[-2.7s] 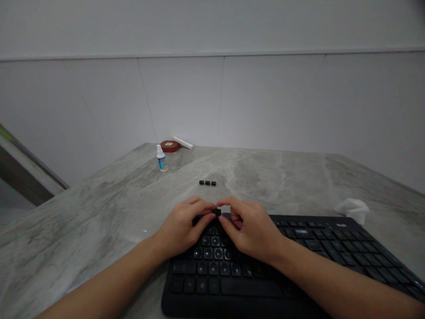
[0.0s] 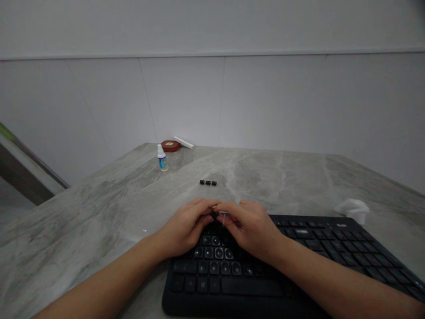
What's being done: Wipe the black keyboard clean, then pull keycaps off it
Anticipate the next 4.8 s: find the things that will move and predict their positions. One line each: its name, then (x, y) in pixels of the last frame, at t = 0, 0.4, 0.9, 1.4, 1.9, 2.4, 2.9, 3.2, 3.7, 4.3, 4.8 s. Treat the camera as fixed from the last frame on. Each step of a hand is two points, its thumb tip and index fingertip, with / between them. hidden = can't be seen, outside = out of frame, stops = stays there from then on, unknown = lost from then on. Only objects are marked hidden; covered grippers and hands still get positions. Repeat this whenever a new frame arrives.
black keycap: (215, 214) (220, 209) (223, 186) stops
wire keycap puller with dark handle: (225, 214) (230, 211) (231, 184) (231, 184) (230, 184) (230, 183) (230, 183) (230, 183) (229, 184) stops
left hand: (210, 217)/(222, 210) (208, 216)/(221, 197) (207, 212)/(222, 204) (207, 212)/(222, 209) stops
right hand: (222, 216)/(214, 213) (226, 211)/(220, 204) (227, 189)/(224, 186) (227, 187)/(224, 185) (226, 185)/(223, 186) (228, 185)/(222, 183) (227, 185)/(221, 183) (228, 186)/(220, 181) (228, 186)/(220, 183) (227, 187)/(215, 181) (226, 188)/(215, 181)

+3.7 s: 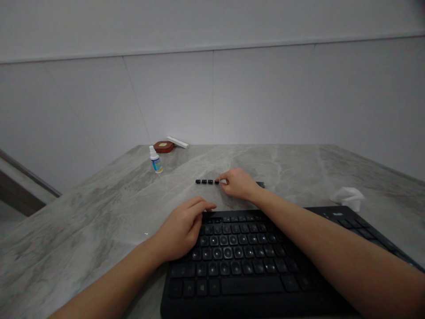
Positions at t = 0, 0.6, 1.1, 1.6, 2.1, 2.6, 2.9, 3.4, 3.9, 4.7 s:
wire keycap puller with dark handle: (226, 182) (224, 183) (224, 183) (225, 181) (226, 181) (226, 182) (226, 181) (226, 181) (226, 179) (235, 176)
left hand: (202, 214)/(219, 210) (202, 214)/(220, 210) (202, 214)/(220, 210) (202, 214)/(219, 211) (202, 214)/(219, 210) (202, 214)/(219, 211) (202, 214)/(219, 211) (202, 214)/(219, 211) (209, 220)/(221, 214) outside/(229, 216)
right hand: (224, 184)/(216, 181) (223, 185)/(211, 180) (223, 185)/(211, 180) (225, 183)/(217, 180) (224, 182)/(216, 180) (224, 182)/(216, 180) (225, 182)/(216, 180) (225, 182)/(216, 179) (224, 179)/(220, 176) (233, 177)/(234, 184)

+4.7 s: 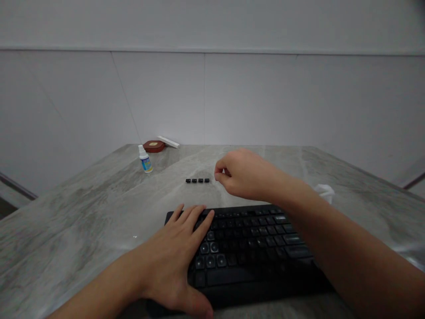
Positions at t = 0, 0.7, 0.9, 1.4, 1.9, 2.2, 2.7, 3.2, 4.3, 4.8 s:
black keyboard: (250, 247) (238, 244) (238, 243) (237, 244) (239, 253) (239, 253) (239, 254) (240, 253) (247, 253) (249, 254)
wire keycap puller with dark handle: (222, 175) (217, 203) (209, 206) (228, 194) (260, 212) hidden hidden hidden (226, 222) (225, 224)
left hand: outside/(216, 213) (184, 299)/(204, 202) (196, 227)/(199, 197) (203, 223)/(205, 204) (204, 229)/(208, 207) (201, 214)/(203, 207) (196, 214)/(198, 219) (201, 218)/(202, 224) stops
right hand: (220, 176)/(221, 183) (221, 198)/(211, 202) (211, 202)/(202, 201) (233, 196)/(227, 198) (258, 202)/(253, 208) (212, 196)/(196, 196) (199, 213)/(195, 207) (212, 224)/(217, 222) (214, 222)/(216, 223) (214, 222)/(217, 225)

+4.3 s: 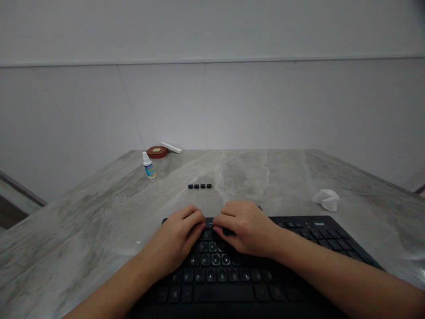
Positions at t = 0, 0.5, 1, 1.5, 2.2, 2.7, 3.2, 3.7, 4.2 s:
wire keycap puller with dark handle: (229, 229) (228, 230) hidden hidden hidden hidden (219, 217) (217, 221) (214, 227)
left hand: (205, 223)/(207, 230) (204, 225)/(208, 231) (201, 223)/(206, 228) (201, 227)/(208, 232) (193, 230)/(215, 229) (195, 227)/(212, 222) (195, 228)/(211, 226) (197, 226)/(212, 227) (199, 226)/(212, 228)
right hand: (217, 228)/(219, 229) (217, 228)/(220, 232) (216, 230)/(207, 225) (215, 230)/(209, 227) (215, 230)/(210, 228) (219, 224)/(214, 221) (221, 223)/(208, 219) (220, 225)/(209, 223) (221, 230)/(206, 227)

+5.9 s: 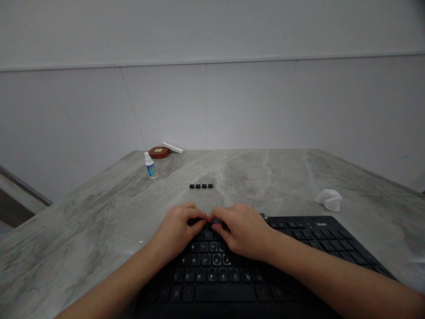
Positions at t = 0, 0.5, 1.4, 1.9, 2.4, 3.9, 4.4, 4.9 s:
black keycap: hidden hidden hidden hidden hidden (305, 188) (263, 187) (221, 186)
left hand: (205, 221)/(211, 224) (203, 223)/(213, 227) (194, 227)/(213, 227) (186, 234)/(216, 229) (186, 233)/(214, 228) (190, 231)/(213, 231) (191, 230)/(214, 232) (190, 234)/(214, 232)
right hand: (217, 227)/(211, 224) (219, 225)/(219, 229) (212, 227)/(209, 229) (210, 227)/(206, 225) (210, 226)/(209, 226) (293, 176)/(293, 176) unknown

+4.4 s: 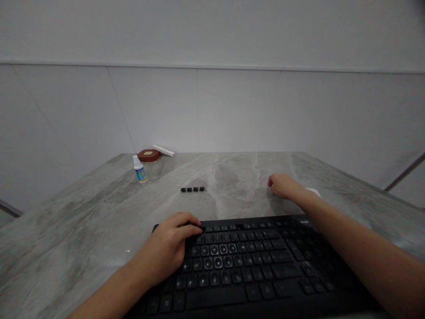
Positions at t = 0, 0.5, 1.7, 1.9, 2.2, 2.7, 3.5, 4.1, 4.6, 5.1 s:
black keycap: (252, 189) (212, 189) (218, 193) (218, 193) (218, 193) (217, 195) (221, 198) (218, 198) (219, 200) (219, 203)

